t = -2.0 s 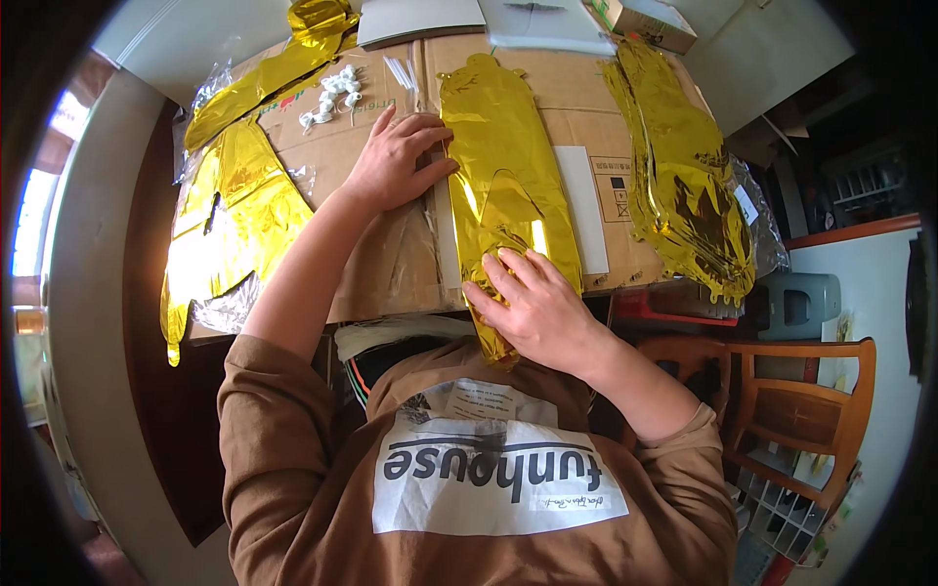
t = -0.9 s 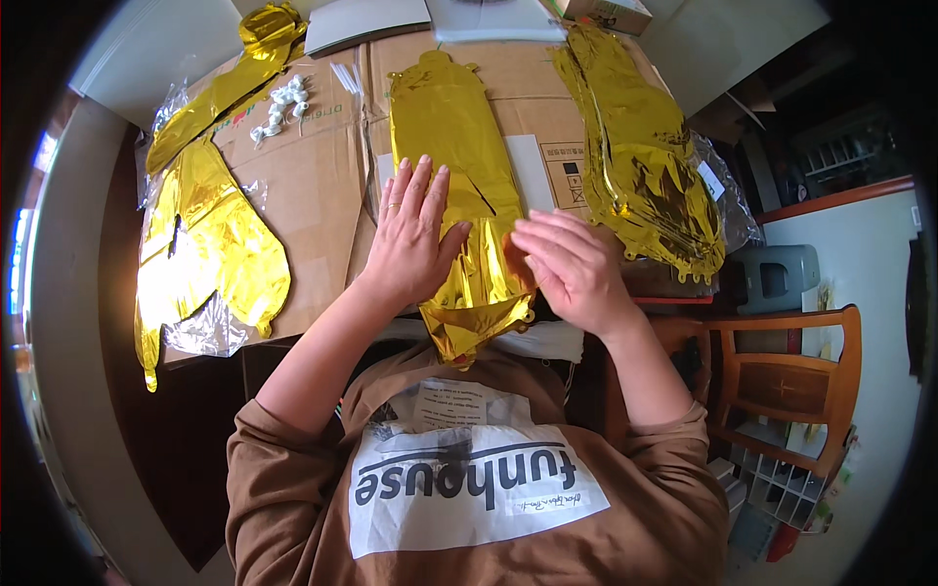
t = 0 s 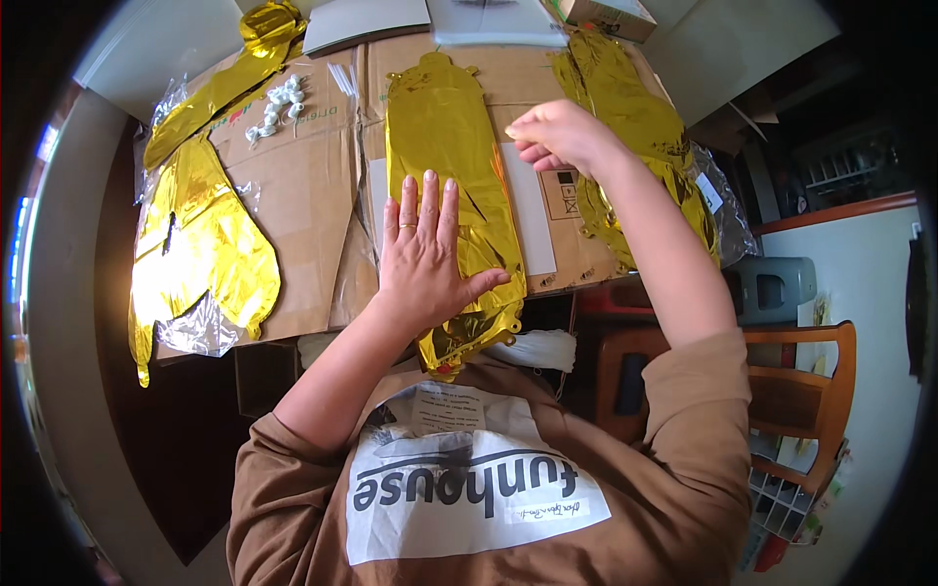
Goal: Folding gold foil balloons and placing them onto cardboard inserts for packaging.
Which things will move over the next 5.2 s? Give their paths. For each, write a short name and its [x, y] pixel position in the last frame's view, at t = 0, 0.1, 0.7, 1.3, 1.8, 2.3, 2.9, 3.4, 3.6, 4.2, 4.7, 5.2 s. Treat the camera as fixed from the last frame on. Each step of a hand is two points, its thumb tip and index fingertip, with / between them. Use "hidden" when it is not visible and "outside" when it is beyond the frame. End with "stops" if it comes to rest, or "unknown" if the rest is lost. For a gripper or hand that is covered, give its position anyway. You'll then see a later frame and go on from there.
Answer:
right hand: [509, 130]/[512, 137] [480, 124]/[495, 135] [487, 119]/[490, 123] [486, 120]/[490, 127] [483, 109]/[487, 119] [485, 102]/[487, 108] [485, 114]/[493, 130] [489, 128]/[497, 135] [490, 128]/[499, 137] [504, 198]/[517, 205] [512, 220]/[526, 227] [514, 239]/[528, 244]

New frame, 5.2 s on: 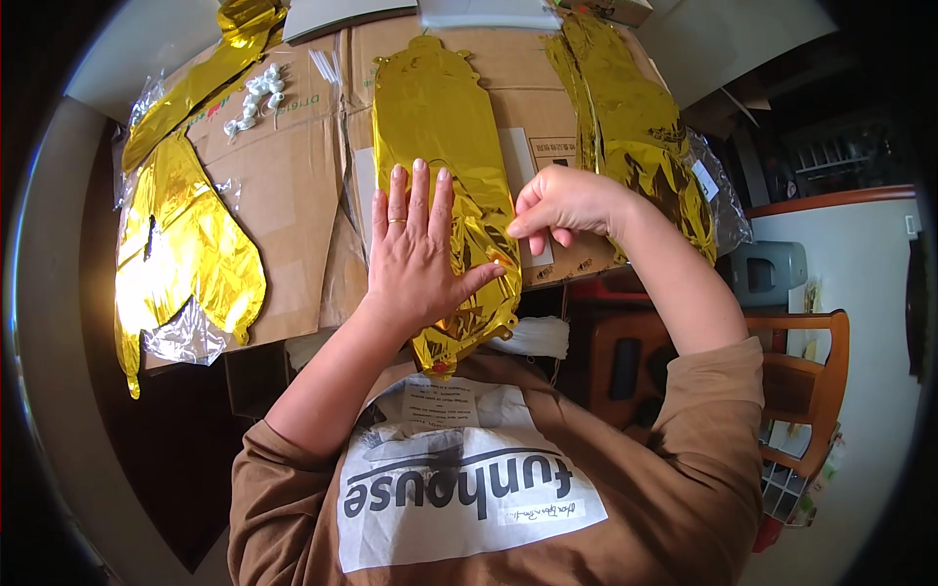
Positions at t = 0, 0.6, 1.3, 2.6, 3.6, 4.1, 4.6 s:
gold foil balloon: [448, 188] [449, 189] [453, 195] [456, 201] stops
right hand: [510, 230]/[525, 235] [523, 262]/[538, 260] [535, 303]/[525, 271] [522, 297]/[533, 287] [520, 256]/[536, 256] [514, 251]/[525, 256] [516, 267]/[520, 278]

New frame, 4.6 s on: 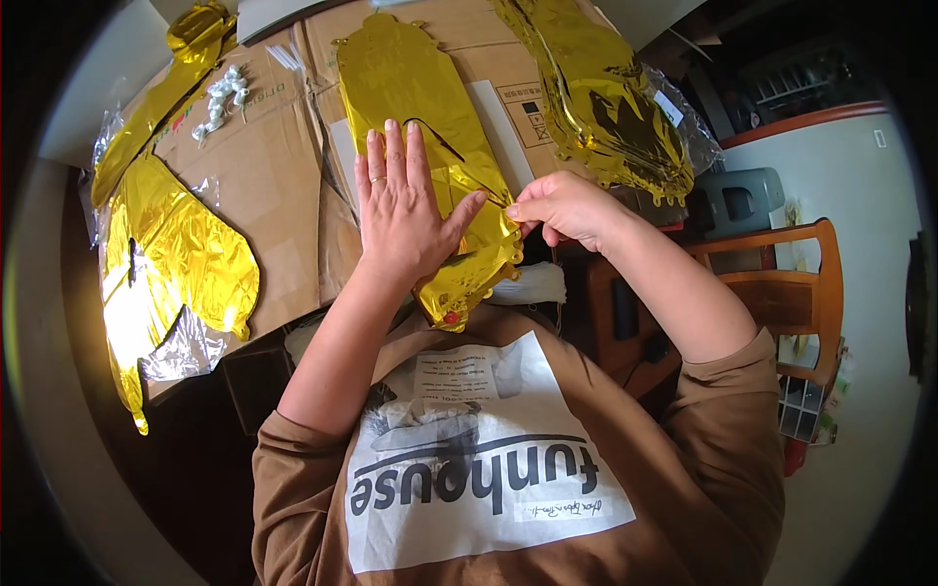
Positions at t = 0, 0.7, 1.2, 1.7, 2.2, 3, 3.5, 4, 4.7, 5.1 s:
right hand: [505, 209]/[511, 220] [507, 215]/[510, 224] [506, 217]/[510, 225] [506, 217]/[508, 225] [516, 232]/[510, 199] [516, 242]/[508, 208] [516, 224]/[512, 198] [502, 204]/[488, 163] [509, 220]/[496, 174] [507, 223]/[496, 176]

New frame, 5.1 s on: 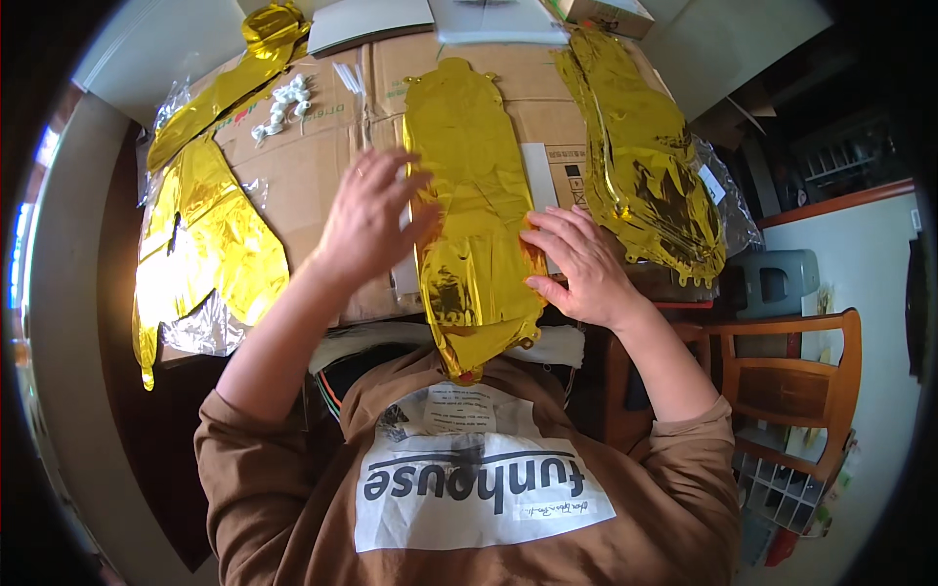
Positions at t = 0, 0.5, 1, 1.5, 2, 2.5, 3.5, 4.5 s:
left hand: [427, 204]/[423, 172] [439, 250]/[434, 193] [442, 233]/[419, 177] [520, 317]/[540, 243] [445, 261]/[447, 234] [440, 305]/[438, 268] [429, 303]/[437, 274] [429, 307]/[441, 285]
right hand: [531, 281]/[528, 235] [517, 233]/[509, 186] [519, 238]/[512, 181] [530, 198]/[516, 162] [504, 212]/[495, 155] [538, 292]/[532, 248] [541, 284]/[532, 255] [553, 291]/[558, 250]

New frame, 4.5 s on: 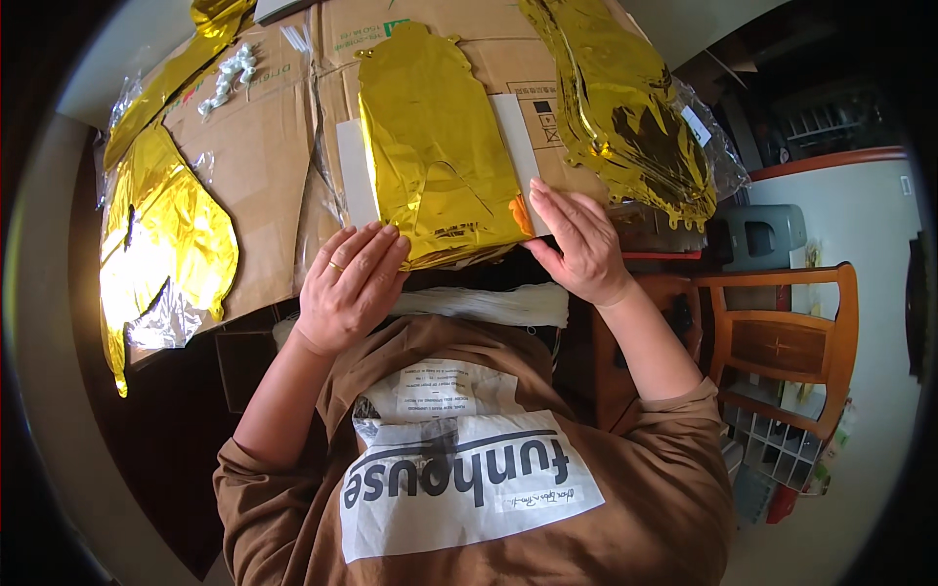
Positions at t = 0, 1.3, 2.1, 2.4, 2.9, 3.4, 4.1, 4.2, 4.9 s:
gold foil balloon: [437, 152] [443, 148] [444, 149] [449, 159] [458, 153] [455, 150] [454, 161] [459, 139] [424, 90]
white cardboard insert: [517, 146] [527, 146] [528, 152] [530, 160] [535, 156] [533, 154] [537, 171] [541, 145] [506, 94]
left hand: [393, 266]/[402, 239] [396, 264]/[402, 225] [389, 262]/[402, 238] [404, 279]/[410, 252] [396, 270]/[415, 247] [401, 263]/[415, 252] [394, 268]/[412, 259] [377, 222]/[392, 212] [379, 216]/[397, 188]
right hand: [531, 239]/[533, 191] [527, 238]/[517, 201] [523, 231]/[511, 208] [531, 239]/[518, 218] [533, 236]/[517, 214] [532, 231]/[523, 209] [549, 241]/[545, 221] [558, 205]/[556, 189] [528, 169]/[515, 149]

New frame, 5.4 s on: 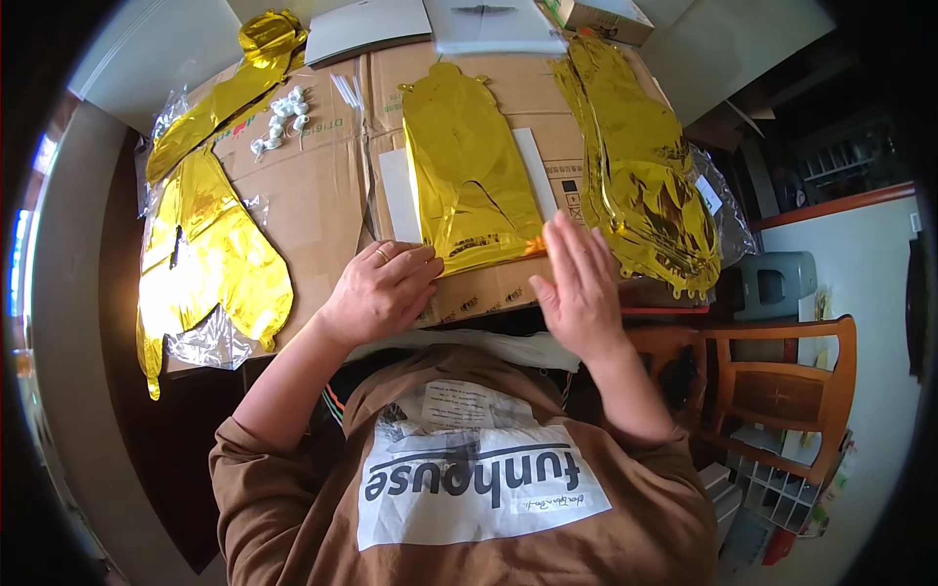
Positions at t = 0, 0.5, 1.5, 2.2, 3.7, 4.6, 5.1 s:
white cardboard insert: [535, 176] [540, 179] [537, 173] [549, 162] stops
left hand: [423, 289]/[440, 263] [439, 260]/[443, 224] [434, 257]/[428, 191] [434, 248]/[439, 232] [523, 252]/[461, 186] [524, 254]/[462, 188] [517, 244]/[465, 185]
right hand: [529, 277]/[547, 222] [531, 256]/[538, 225] [534, 240]/[543, 210] [494, 239]/[522, 180] [531, 225]/[529, 176] [533, 261]/[523, 236] [521, 280]/[521, 243]

